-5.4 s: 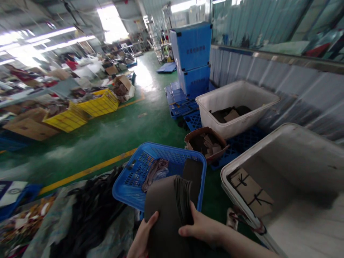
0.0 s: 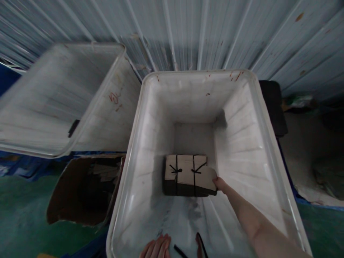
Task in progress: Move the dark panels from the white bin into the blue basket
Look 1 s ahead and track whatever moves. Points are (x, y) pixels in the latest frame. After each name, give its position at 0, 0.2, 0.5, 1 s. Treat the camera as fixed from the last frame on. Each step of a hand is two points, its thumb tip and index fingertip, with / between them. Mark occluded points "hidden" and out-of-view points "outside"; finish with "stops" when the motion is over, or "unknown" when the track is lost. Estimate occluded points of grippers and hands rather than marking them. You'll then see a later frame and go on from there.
small stack of beige-backed dark panels: hidden (209, 177) (242, 183) hidden

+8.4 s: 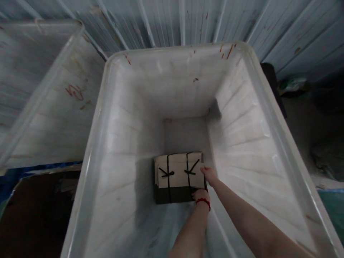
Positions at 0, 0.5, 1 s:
thin bunch of curved dark panels: (181, 170) (210, 165) (230, 182)
right hand: (199, 168)/(199, 169) (214, 152)/(217, 155) (253, 192)/(240, 181)

